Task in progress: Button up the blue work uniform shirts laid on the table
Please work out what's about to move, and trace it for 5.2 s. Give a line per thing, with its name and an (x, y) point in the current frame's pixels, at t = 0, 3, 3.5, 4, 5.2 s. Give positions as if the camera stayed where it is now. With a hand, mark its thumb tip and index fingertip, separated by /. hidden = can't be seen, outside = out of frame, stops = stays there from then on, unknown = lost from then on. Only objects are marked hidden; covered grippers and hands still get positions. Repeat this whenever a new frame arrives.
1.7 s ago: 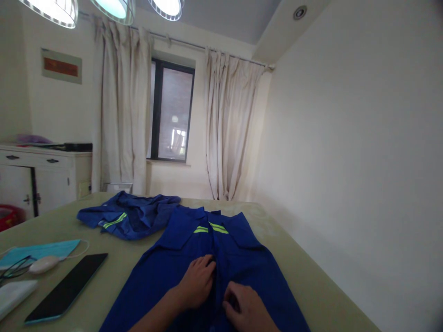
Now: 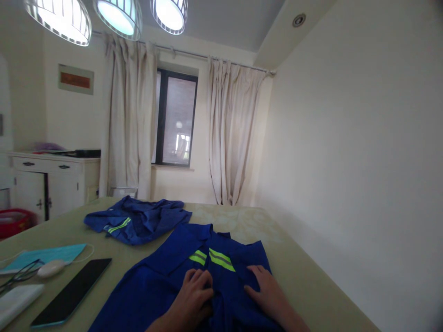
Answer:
blue short-sleeved work shirt with reflective stripes: (202, 286) (151, 230) stops
left hand: (208, 308)/(211, 302) (216, 257)/(215, 267) (216, 257)/(214, 267) (216, 257)/(214, 268) (174, 254)/(175, 242)
right hand: (247, 285)/(245, 268) (202, 272)/(201, 266) (203, 276)/(202, 269) (204, 276)/(202, 268) (204, 274)/(207, 282)

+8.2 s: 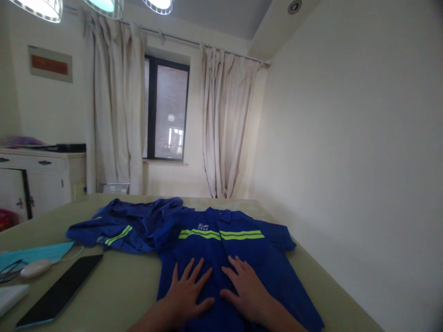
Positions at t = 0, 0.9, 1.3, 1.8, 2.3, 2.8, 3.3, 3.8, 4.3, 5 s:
blue short-sleeved work shirt with reflective stripes: (225, 267) (221, 236) (221, 240) (217, 250) (215, 248) (215, 246) (216, 251) (214, 252) stops
left hand: (213, 305)/(213, 271) (199, 262)/(203, 255) (200, 245)/(198, 252) (221, 303)/(215, 271) (195, 273)/(196, 249) (206, 282)/(208, 283) (210, 249)/(207, 258) (213, 270)/(210, 251) (210, 271)/(213, 264) (207, 257)/(211, 258)
right hand: (222, 293)/(221, 269) (233, 287)/(232, 263) (248, 245)/(243, 235) (243, 235)/(236, 225) (220, 290)/(220, 249) (245, 236)/(240, 234) (225, 245)/(224, 242) (212, 251)/(211, 257) (224, 245)/(221, 246) (231, 244)/(230, 241)

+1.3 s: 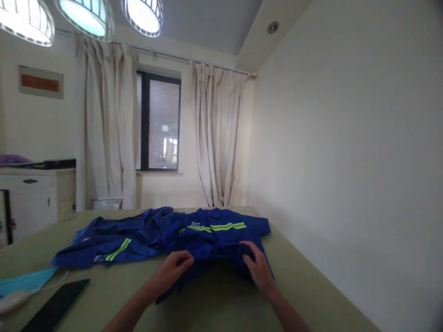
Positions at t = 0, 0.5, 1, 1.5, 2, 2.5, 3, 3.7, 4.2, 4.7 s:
blue short-sleeved work shirt with reflective stripes: (216, 249) (212, 260) (211, 258) (210, 256) (210, 262) (209, 263) (210, 264) stops
left hand: (194, 257)/(192, 264) (217, 319)/(211, 283) (190, 288)/(191, 261) (202, 296)/(204, 297) (204, 260)/(202, 269) (209, 282)/(206, 262) (206, 283)/(208, 276) (201, 269)/(206, 270) (193, 261)/(192, 257) (197, 267)/(195, 266)
right hand: (243, 252)/(238, 242) (237, 242)/(230, 233) (216, 304)/(215, 259) (240, 243)/(235, 242) (219, 255)/(218, 251) (207, 262)/(207, 268) (219, 255)/(217, 256) (225, 253)/(225, 250) (198, 275)/(195, 268) (199, 270)/(199, 267)

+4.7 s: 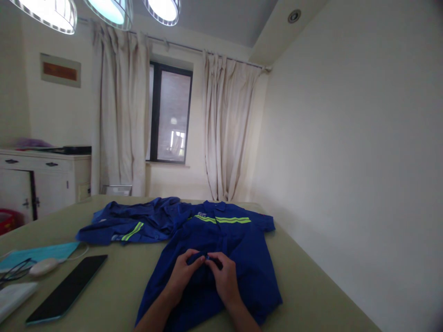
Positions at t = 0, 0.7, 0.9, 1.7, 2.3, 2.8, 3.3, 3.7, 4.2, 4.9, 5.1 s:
left hand: (205, 256)/(202, 254) (209, 270)/(209, 263) (211, 271)/(212, 266) (207, 259)/(207, 259) (206, 259)/(204, 257) (204, 258)/(204, 256) (208, 259)/(205, 261) (208, 259)/(205, 262) (210, 266)/(211, 265) (206, 267)/(208, 268) (205, 266)/(208, 268)
right hand: (207, 258)/(206, 256) (218, 250)/(216, 247) (212, 255)/(210, 252) (212, 257)/(206, 257) (212, 257)/(209, 257) (207, 262)/(210, 260) (206, 267)/(211, 262) (209, 265)/(210, 263) (210, 261)/(211, 260) stops

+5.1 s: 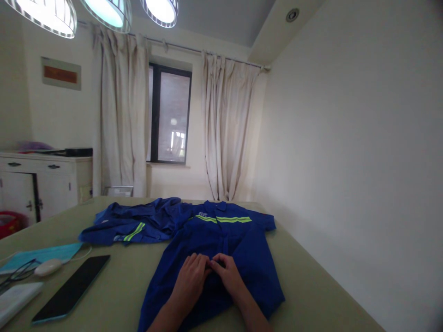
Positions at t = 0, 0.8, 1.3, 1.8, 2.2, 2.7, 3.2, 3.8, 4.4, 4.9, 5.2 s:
blue short-sleeved work shirt with reflective stripes: (215, 255) (217, 257) (219, 258) (221, 265) (220, 261) stops
right hand: (210, 260)/(212, 261) (227, 318)/(225, 290) (283, 283)/(271, 270) (237, 303)/(233, 289) (227, 269)/(223, 266) (221, 259)/(219, 259) (228, 264)/(221, 264) (219, 269)/(219, 268) stops

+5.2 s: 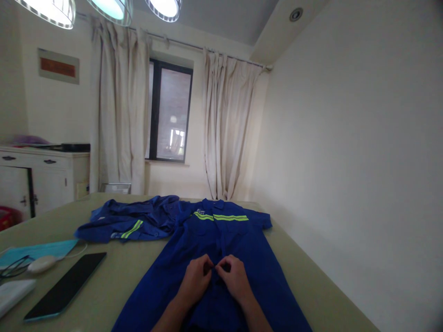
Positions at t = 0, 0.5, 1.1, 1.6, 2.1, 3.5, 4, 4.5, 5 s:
blue short-sleeved work shirt with reflective stripes: (216, 259) (216, 260) (216, 260) (217, 260) (217, 268) (215, 266) (216, 270) (216, 272) (215, 273)
left hand: (207, 270)/(213, 270) (214, 264)/(216, 267) (209, 271)/(214, 270) (217, 281)/(217, 260) (209, 282)/(211, 272) (208, 258)/(212, 260) (207, 258)/(214, 258) (209, 258)/(213, 261) (212, 257)/(214, 260)
right hand: (219, 265)/(218, 269) (219, 266)/(217, 267) (218, 265)/(216, 269) (220, 256)/(221, 256) (214, 265)/(216, 267) (217, 257)/(213, 259) stops

